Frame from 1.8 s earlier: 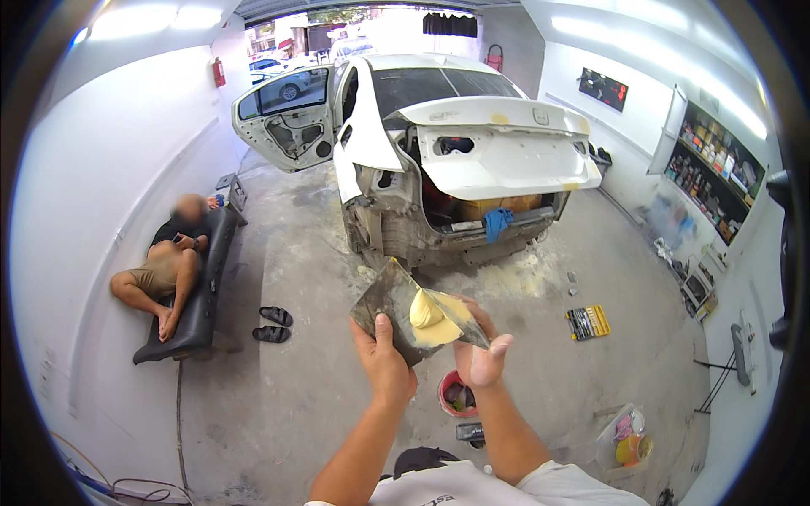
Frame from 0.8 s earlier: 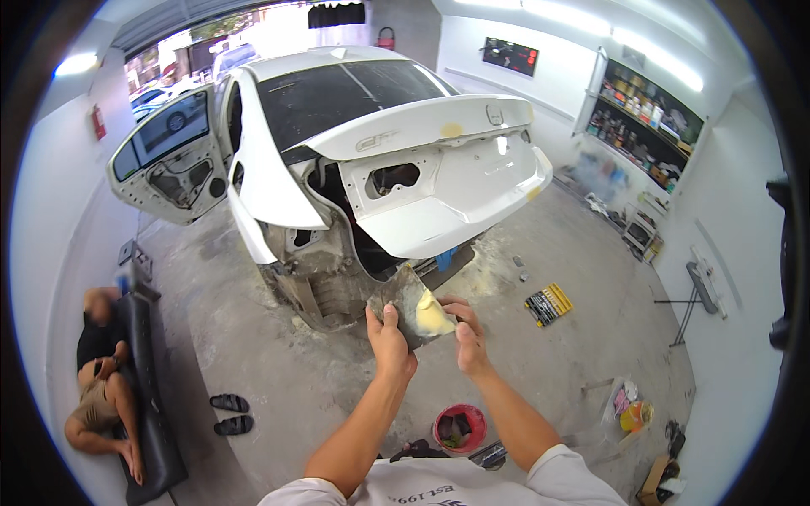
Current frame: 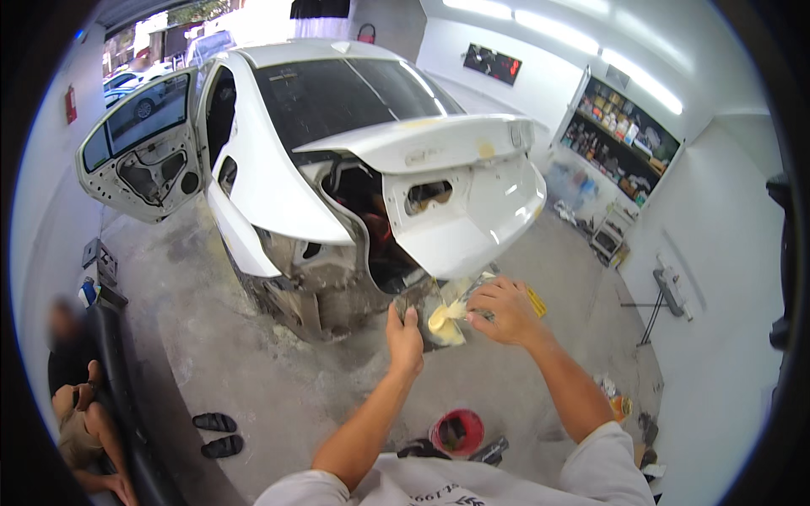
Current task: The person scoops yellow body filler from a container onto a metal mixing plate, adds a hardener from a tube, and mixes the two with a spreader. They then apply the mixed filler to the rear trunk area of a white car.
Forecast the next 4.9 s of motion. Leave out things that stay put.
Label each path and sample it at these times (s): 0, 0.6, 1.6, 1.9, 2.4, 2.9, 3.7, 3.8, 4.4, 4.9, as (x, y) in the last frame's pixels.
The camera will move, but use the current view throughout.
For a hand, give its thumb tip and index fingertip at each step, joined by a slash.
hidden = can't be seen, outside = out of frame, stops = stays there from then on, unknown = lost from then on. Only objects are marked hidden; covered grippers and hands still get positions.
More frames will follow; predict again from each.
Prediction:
metal mixing plate with yellow filler: (428, 316) (427, 316) (477, 312) (467, 287) (460, 327) (476, 323) (490, 326) (492, 325) (515, 302) (524, 301)
flat metal filler spreader: (476, 301) (466, 308) (527, 298) (492, 341) (495, 346) (522, 345) (537, 318) (523, 327) (532, 332) (535, 326)
left hand: (413, 306)/(409, 292) (410, 309)/(405, 296) (459, 301)/(455, 284) (446, 291)/(441, 274) (443, 323)/(435, 311) (459, 317)/(450, 306) (474, 320)/(463, 310) (479, 323)/(468, 313) (503, 301)/(494, 287) (509, 309)/(506, 291)
right hand: (466, 322)/(468, 313) (462, 333)/(464, 321) (518, 329)/(517, 320) (493, 361)/(490, 353) (510, 354)/(493, 341) (518, 365)/(513, 338) (560, 332)/(541, 310) (537, 343)/(527, 322) (544, 340)/(537, 325) (543, 338)/(530, 333)

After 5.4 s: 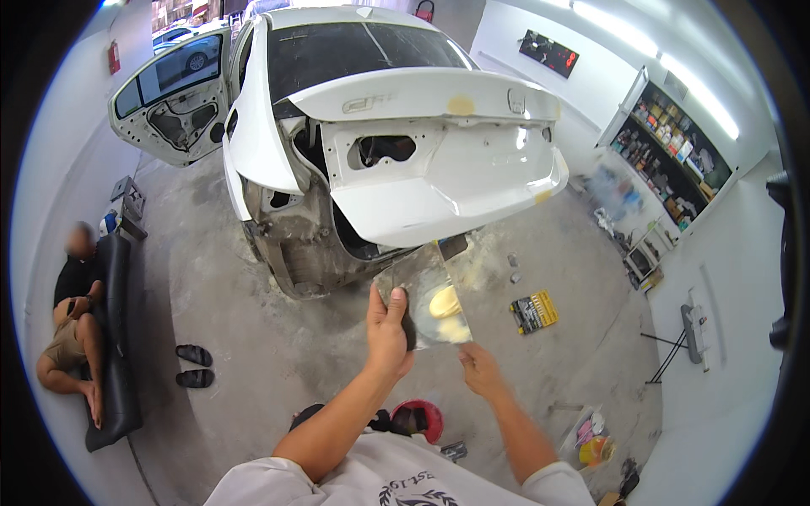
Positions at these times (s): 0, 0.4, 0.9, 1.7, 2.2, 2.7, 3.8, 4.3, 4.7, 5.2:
metal mixing plate with yellow filler: (425, 297) (411, 294) (367, 202) (330, 226) (336, 235) (335, 231) stops
flat metal filler spreader: (462, 347) (459, 310) (438, 243) (420, 207) (422, 211) (420, 208) (421, 203) (431, 220) (446, 246) (432, 200)
left hand: (395, 291)/(396, 278) (390, 285)/(386, 266) (352, 196)/(358, 186) (312, 212)/(325, 209) (318, 219)/(330, 213) (314, 217)/(329, 210) (313, 219)/(324, 213) (306, 212)/(324, 206) stops
right hand: (460, 348)/(460, 332) (484, 350)/(465, 299) (415, 269)/(426, 244) (404, 227)/(411, 205) (429, 230)/(406, 205) (426, 226)/(404, 202) (427, 224)/(406, 197) (430, 238)/(415, 216) (440, 266)/(432, 238) (436, 221)/(420, 190)

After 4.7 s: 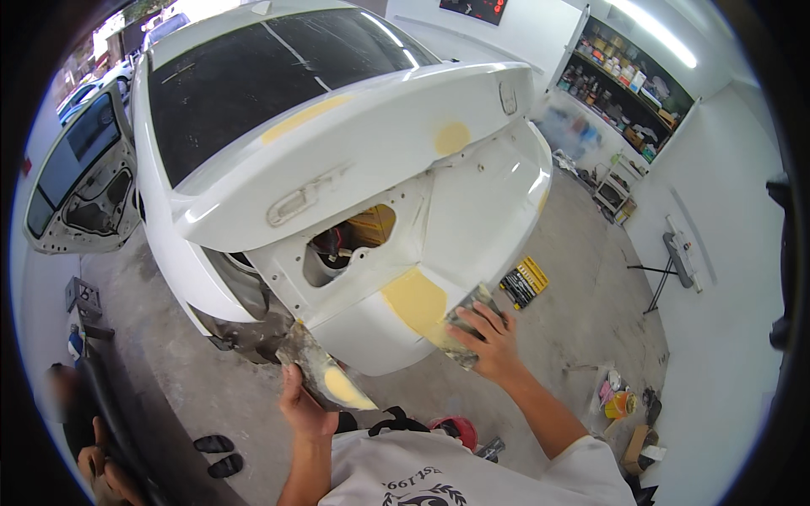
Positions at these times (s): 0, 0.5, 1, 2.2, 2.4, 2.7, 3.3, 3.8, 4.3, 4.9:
flat metal filler spreader: (466, 328) (442, 289) (448, 298) (423, 298) (446, 318) (469, 325) (429, 291) (457, 310) (457, 309) (466, 307)
right hand: (463, 350)/(449, 328) (452, 313)/(424, 286) (457, 324)/(435, 296) (439, 323)/(399, 304) (456, 341)/(423, 325) (469, 347)/(446, 327) (440, 314)/(403, 296) (463, 328)/(434, 322) (454, 334)/(444, 307) (473, 325)/(465, 297)

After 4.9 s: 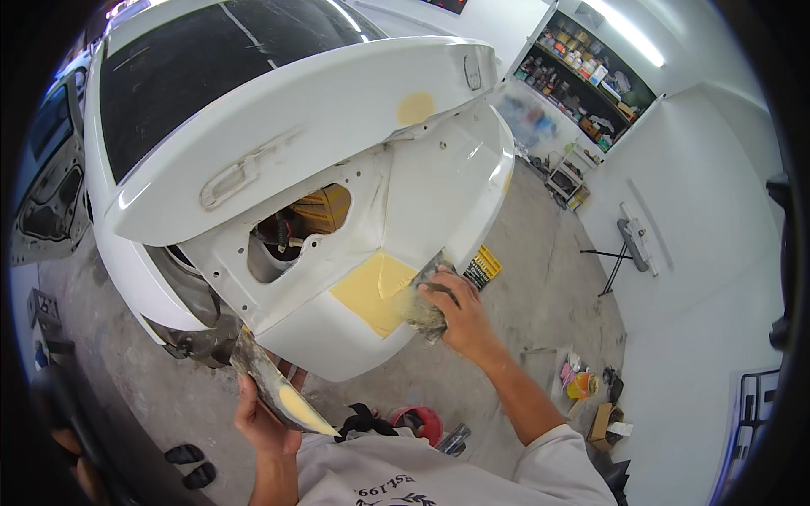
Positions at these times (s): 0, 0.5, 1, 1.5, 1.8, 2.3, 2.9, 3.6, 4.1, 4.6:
metal mixing plate with yellow filler: (280, 385) (286, 384) (285, 386) (276, 390) (276, 385) (276, 384) (266, 390) (257, 384) (254, 379) (250, 383)
flat metal filler spreader: (425, 300) (459, 309) (364, 301) (389, 311) (434, 318) (388, 334) (347, 328) (401, 373) (340, 329) (388, 369)
left hand: (237, 376)/(254, 344) (240, 378)/(258, 344) (240, 377)/(259, 341) (237, 380)/(249, 341) (235, 380)/(249, 343) (238, 378)/(251, 339) (232, 374)/(249, 340) (226, 367)/(246, 331) (221, 364)/(246, 326) (219, 364)/(234, 330)
right hand: (433, 318)/(424, 290) (442, 332)/(443, 306) (385, 318)/(334, 303) (406, 332)/(366, 322) (445, 339)/(417, 329) (397, 357)/(369, 332) (364, 350)/(320, 324) (395, 395)/(381, 369) (343, 359)/(310, 331) (399, 394)/(359, 376)

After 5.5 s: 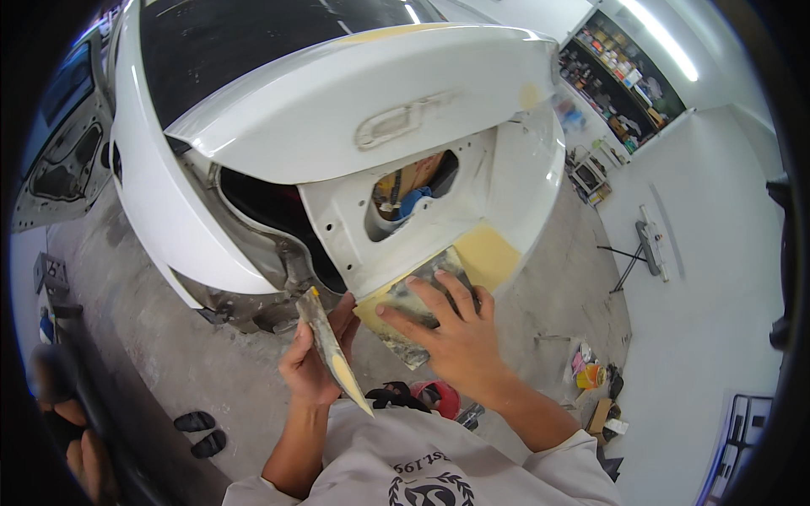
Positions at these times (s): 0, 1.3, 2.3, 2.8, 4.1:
metal mixing plate with yellow filler: (332, 350) (340, 393) (293, 363) (299, 351) (260, 352)
flat metal filler spreader: (416, 305) (496, 389) (373, 393) (434, 378) (453, 361)
left hand: (296, 323)/(317, 321) (295, 391)/(306, 358) (264, 350)/(280, 329) (262, 350)/(271, 323) (233, 334)/(253, 336)
right hand: (435, 332)/(385, 314) (492, 401)/(491, 385) (378, 419)/(381, 395) (429, 381)/(427, 366) (469, 398)/(449, 368)

